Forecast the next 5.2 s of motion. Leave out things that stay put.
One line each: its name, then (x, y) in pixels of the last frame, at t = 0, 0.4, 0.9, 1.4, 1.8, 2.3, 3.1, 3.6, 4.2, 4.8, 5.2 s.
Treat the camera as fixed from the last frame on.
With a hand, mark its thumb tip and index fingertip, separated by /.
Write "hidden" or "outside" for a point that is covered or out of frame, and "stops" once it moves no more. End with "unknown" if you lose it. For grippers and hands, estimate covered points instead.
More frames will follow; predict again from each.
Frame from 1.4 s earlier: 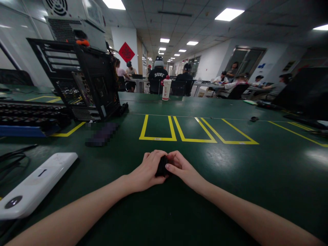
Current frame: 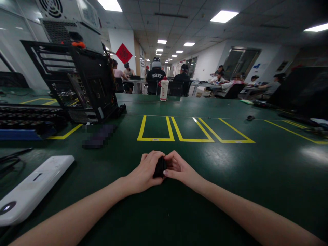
right hand: (165, 174)/(166, 162) (165, 168)/(162, 160) (165, 166)/(163, 158) (165, 167)/(164, 162) (165, 174)/(165, 163) (164, 175)/(164, 162) (165, 167)/(165, 162) (166, 166)/(166, 163) (165, 166)/(165, 163) (165, 168)/(165, 161) (166, 175)/(166, 162)

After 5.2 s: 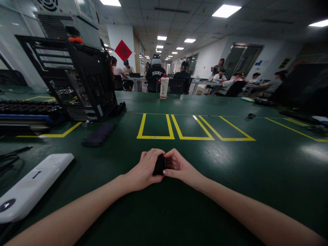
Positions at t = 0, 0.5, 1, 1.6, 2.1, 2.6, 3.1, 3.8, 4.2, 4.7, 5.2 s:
small black plastic device: (160, 165) (160, 165) (160, 165) (160, 165) (159, 164) (160, 164) (160, 164) (160, 169) (159, 173) (163, 166) (163, 164)
left hand: (162, 175)/(168, 157) (163, 176)/(168, 157) (163, 176)/(168, 157) (163, 175)/(168, 156) (163, 176)/(167, 156) (163, 175)/(168, 156) (163, 175)/(167, 155) (163, 180)/(168, 161) (163, 185)/(167, 163) (167, 176)/(170, 157) (168, 174)/(171, 156)
right hand: (165, 172)/(166, 159) (165, 167)/(165, 159) (164, 167)/(163, 158) (164, 166)/(163, 159) (164, 168)/(163, 158) (165, 170)/(164, 158) (166, 168)/(165, 158) (162, 173)/(165, 164) (161, 178)/(163, 166) (168, 165)/(167, 161) (168, 166)/(168, 160)

